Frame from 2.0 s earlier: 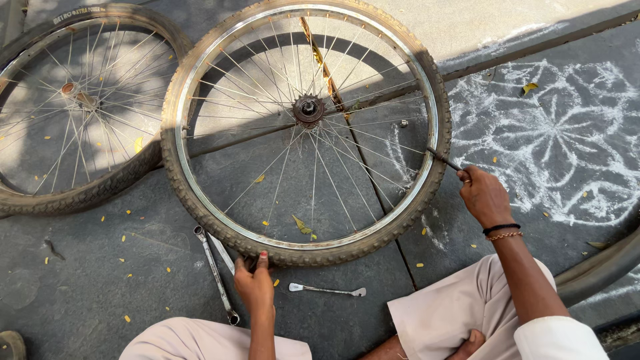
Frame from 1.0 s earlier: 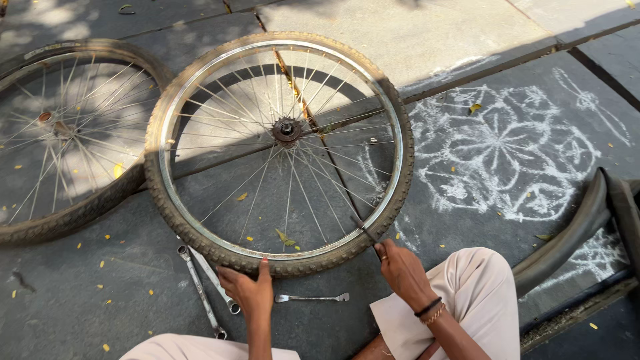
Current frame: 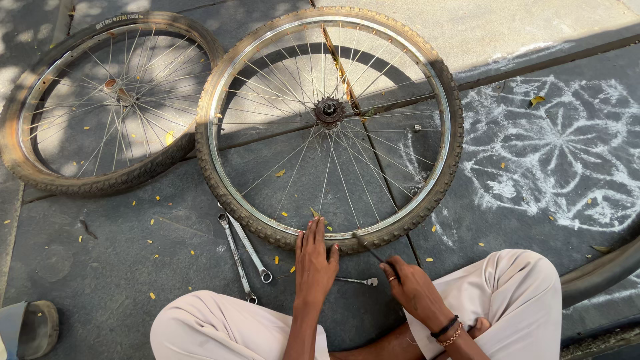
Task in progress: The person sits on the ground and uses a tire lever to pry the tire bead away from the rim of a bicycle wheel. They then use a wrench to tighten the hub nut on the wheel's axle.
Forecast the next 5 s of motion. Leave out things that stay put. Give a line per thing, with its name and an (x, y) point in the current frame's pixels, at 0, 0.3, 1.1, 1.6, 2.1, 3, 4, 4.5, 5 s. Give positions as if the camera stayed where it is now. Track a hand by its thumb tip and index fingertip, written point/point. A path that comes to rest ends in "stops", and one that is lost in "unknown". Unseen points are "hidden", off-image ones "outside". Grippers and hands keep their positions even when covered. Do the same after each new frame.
dark metal rod tool: (374, 255) (399, 243) (410, 231) (389, 240) (408, 233) (402, 243) (391, 253) (382, 250) (371, 255)
left hand: (335, 245)/(320, 219) (335, 245)/(320, 218) (334, 245)/(321, 220) (335, 246)/(326, 228) (336, 245)/(328, 228) (337, 244)/(328, 227) (343, 251)/(345, 212) (343, 255)/(341, 210) (348, 257)/(345, 206)
right hand: (383, 265)/(390, 266) (398, 253)/(402, 260) (408, 244)/(413, 254) (400, 250)/(408, 258) (408, 244)/(413, 259) (399, 255)/(404, 265) (389, 265)/(393, 269) (387, 262)/(394, 274) (382, 267)/(391, 275)

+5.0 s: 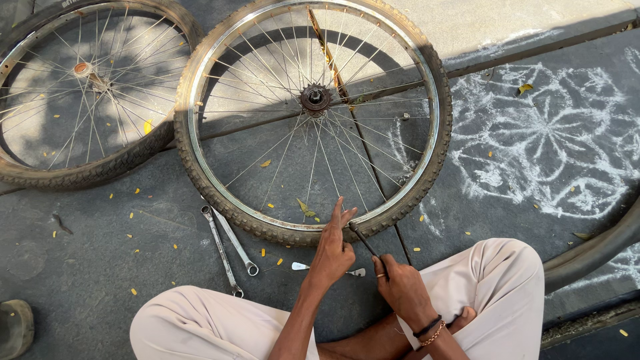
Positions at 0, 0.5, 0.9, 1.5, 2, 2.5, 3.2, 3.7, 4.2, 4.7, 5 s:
dark metal rod tool: (366, 245) (371, 250) (395, 232) (372, 241) (370, 242) (390, 235) (356, 248) (370, 239) (364, 244) (376, 244) (387, 236)
left hand: (343, 247)/(339, 196) (343, 247)/(342, 196) (340, 248)/(335, 194) (344, 249)/(339, 194) (341, 249)/(335, 191) (349, 255)/(345, 197) (329, 237)/(321, 187) (342, 242)/(342, 191) (338, 238)/(337, 191) (340, 238)/(340, 193) (340, 241)/(341, 195)
right hand: (378, 257)/(386, 265) (382, 259)/(392, 268) (390, 247)/(398, 259) (376, 255)/(387, 264) (376, 256)/(385, 262) (393, 247)/(398, 242) (371, 259)/(376, 253) (379, 251)/(377, 254) (376, 257)/(379, 255) (387, 256)/(391, 255) (393, 252)/(396, 253)

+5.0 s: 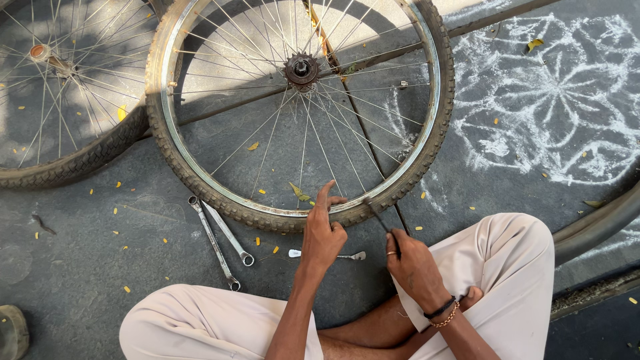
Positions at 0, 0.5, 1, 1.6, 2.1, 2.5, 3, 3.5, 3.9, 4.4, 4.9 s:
dark metal rod tool: (381, 221) (370, 223) (376, 221) (373, 222) (325, 220) (308, 229) (308, 228) (316, 232) (318, 237) stops
silver tire lever: (338, 256) (338, 256) (338, 256) (338, 256) (338, 256) (345, 255) (340, 295) (325, 285) (323, 314) (321, 302) (326, 304)
left hand: (332, 229)/(331, 180) (332, 225)/(339, 181) (337, 225)/(358, 197) (367, 226)/(368, 207) (329, 223)/(325, 204) (313, 236)/(310, 216) (321, 233)/(315, 216) (335, 236)/(314, 230) (335, 238)/(318, 233) (321, 238)/(329, 221) (322, 238)/(326, 224)
right hand: (388, 237)/(391, 238) (380, 235)/(377, 239) (383, 230)/(376, 233) (373, 239)/(375, 230) (343, 268)/(343, 251) (379, 248)/(373, 237) (366, 232)/(360, 221) (334, 235)/(331, 233) (329, 249)/(331, 250) (332, 246)/(332, 244) (334, 244)/(326, 245)

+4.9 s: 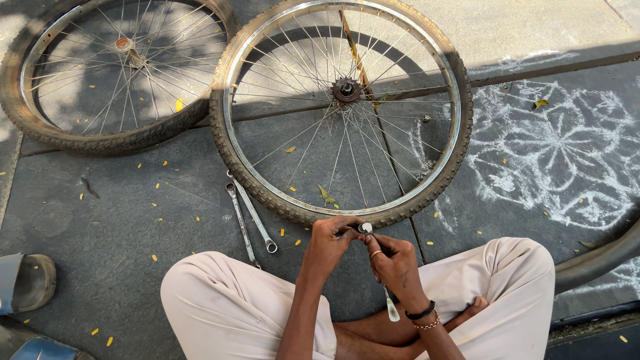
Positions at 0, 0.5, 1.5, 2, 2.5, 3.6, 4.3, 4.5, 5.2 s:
dark metal rod tool: (358, 230) (359, 232) (358, 229) (350, 232) (351, 232) (353, 230) (344, 221) (342, 220) (342, 229)
silver tire lever: (380, 272) (386, 273) (378, 272) (374, 277) (378, 272) (379, 268) (383, 281) (392, 273) (373, 253)
left hand: (358, 232)/(363, 221) (366, 238)/(359, 226) (361, 232)/(360, 220) (361, 234)/(344, 235) (363, 229)/(348, 231) (355, 234)/(363, 221) (355, 222)/(348, 215) (355, 219)/(352, 211) (352, 230)/(351, 227)
right hand: (368, 239)/(359, 241) (372, 237)/(364, 246) (367, 237)/(362, 240) (359, 241)/(357, 247) (364, 241)/(365, 240) (366, 239)/(368, 240) (369, 246)/(361, 255) (386, 237)/(374, 250) (380, 238)/(372, 233)

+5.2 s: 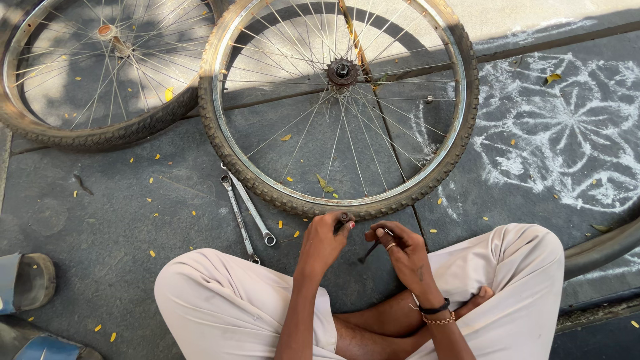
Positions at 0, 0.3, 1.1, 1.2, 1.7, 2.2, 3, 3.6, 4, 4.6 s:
dark metal rod tool: (341, 222) (334, 214) (336, 218) (332, 222) (333, 219) (301, 201) (228, 219) (235, 220) (274, 216) (349, 208)
silver tire lever: (374, 247) (376, 254) (419, 221) (376, 223) (384, 217) (361, 240) stops
left hand: (352, 223)/(351, 220) (343, 217)/(338, 219) (337, 224)/(335, 228) (337, 224)/(333, 228) (336, 225)/(331, 230) (309, 204)/(311, 206) (218, 204)/(225, 196) (226, 203)/(232, 197) (270, 193)/(276, 190) (339, 207)/(336, 196)
right hand: (381, 231)/(373, 226) (391, 233)/(390, 239) (425, 217)/(415, 237) (409, 224)/(405, 243) (405, 223)/(404, 246) (388, 234)/(397, 253) (283, 264)/(282, 265) (285, 263)/(285, 261) (290, 251)/(295, 247) (353, 223)/(347, 228)

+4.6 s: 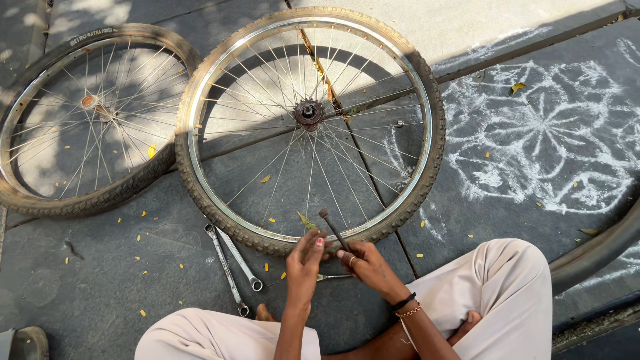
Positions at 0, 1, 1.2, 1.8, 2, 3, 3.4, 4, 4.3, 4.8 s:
dark metal rod tool: (338, 235) (325, 240) (326, 242) (300, 255) (299, 257) (305, 271) stops
green leaf: (306, 221) (306, 221) (306, 221) (306, 221) (306, 221) (318, 197) (319, 189) (300, 162) (299, 159) (300, 156)
left hand: (320, 239)/(319, 227) (292, 233)/(295, 230) (296, 234)/(296, 228) (294, 231)/(290, 226) (293, 232)/(289, 226) (297, 230)/(293, 223) (314, 184)/(312, 184) (294, 159)/(298, 162) (293, 155)/(296, 158) (296, 151)/(295, 154)
right hand: (338, 252)/(334, 258) (359, 245)/(356, 236) (359, 242)/(355, 241) (348, 257)/(349, 250) (332, 234)/(334, 226) (321, 205)/(322, 204) (326, 203)/(327, 193) (338, 194)/(336, 189) stops

